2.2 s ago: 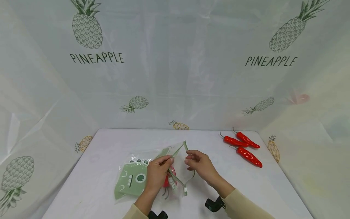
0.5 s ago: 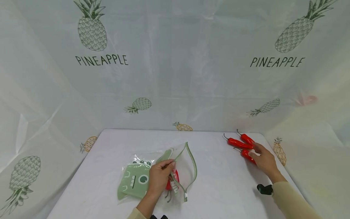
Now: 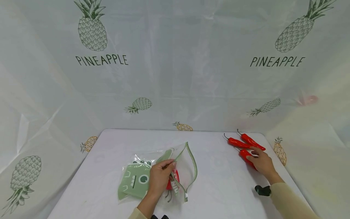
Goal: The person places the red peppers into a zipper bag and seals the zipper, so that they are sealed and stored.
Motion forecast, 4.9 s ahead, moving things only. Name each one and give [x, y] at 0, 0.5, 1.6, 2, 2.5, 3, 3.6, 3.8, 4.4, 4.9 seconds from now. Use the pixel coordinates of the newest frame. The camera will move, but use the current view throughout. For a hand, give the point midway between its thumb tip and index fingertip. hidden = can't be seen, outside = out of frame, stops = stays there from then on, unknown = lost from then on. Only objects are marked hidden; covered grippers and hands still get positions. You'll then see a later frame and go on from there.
red pepper: [247, 159] [242, 166] [228, 161] [225, 161] [220, 161] [215, 163] [209, 167] [208, 169] [201, 177] [195, 177]
left hand: [176, 164] [177, 164] [178, 164] [177, 164] [177, 163] [177, 163] [178, 163] [178, 163] [180, 164] [183, 167]
right hand: [253, 155] [243, 158] [232, 153] [228, 153] [223, 154] [218, 155] [209, 158] [208, 159] [198, 166] [193, 166]

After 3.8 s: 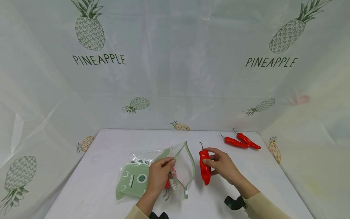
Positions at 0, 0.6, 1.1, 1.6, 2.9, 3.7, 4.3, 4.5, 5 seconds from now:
red pepper: [205, 167] [198, 175] [193, 175] [190, 173] [177, 172] [171, 178] stops
left hand: [176, 162] [178, 163] [181, 166] [182, 167] [180, 159] [177, 159] [176, 160] stops
right hand: [205, 157] [195, 165] [190, 165] [188, 163] [177, 169] [190, 157] [214, 144] [223, 139] [234, 136]

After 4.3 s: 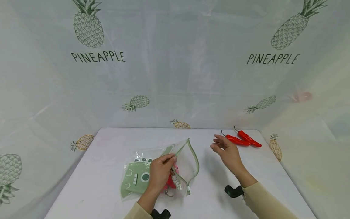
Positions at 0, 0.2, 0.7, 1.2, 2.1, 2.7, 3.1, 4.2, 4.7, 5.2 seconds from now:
red pepper: [237, 141] [237, 141] [237, 141] [232, 138] [233, 139] [233, 141] [232, 143] [228, 149] [224, 150] [220, 152]
right hand: [215, 142] [224, 137] [235, 133] [237, 133] [238, 138] [237, 139] [236, 139] [232, 144] [229, 145] [225, 146]

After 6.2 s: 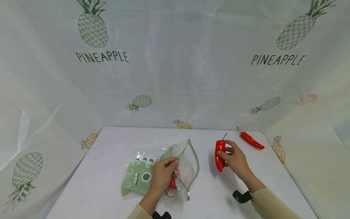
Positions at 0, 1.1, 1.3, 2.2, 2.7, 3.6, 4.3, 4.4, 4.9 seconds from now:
red pepper: [220, 156] [216, 157] [215, 157] [207, 161] [197, 169] [191, 170] [188, 170] [188, 170] [184, 170]
right hand: [224, 148] [219, 150] [219, 150] [208, 154] [197, 161] [190, 162] [186, 162] stops

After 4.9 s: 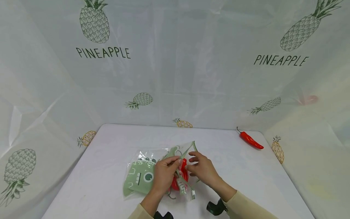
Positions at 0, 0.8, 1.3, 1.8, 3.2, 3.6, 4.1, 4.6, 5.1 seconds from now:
red pepper: [251, 141] [251, 141] [251, 141] hidden [246, 140] [245, 145] [244, 147] [238, 152] [232, 154]
right hand: [187, 163] [205, 153] [224, 142] [239, 133] [254, 137] [250, 140] [249, 142] [243, 145] [235, 147]

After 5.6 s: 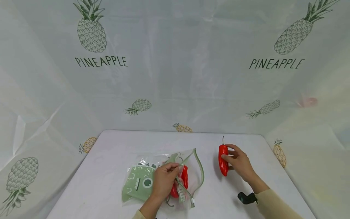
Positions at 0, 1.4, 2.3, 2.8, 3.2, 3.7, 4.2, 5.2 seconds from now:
red pepper: [223, 160] [203, 183] [193, 176] [185, 174] [179, 175] [178, 179] [178, 179] hidden
left hand: [183, 169] [184, 168] [186, 169] [185, 167] [182, 165] [182, 167] [183, 170] [191, 185]
right hand: [226, 153] [201, 174] [192, 166] [183, 170] [178, 174] [195, 159] [197, 154] [196, 157]

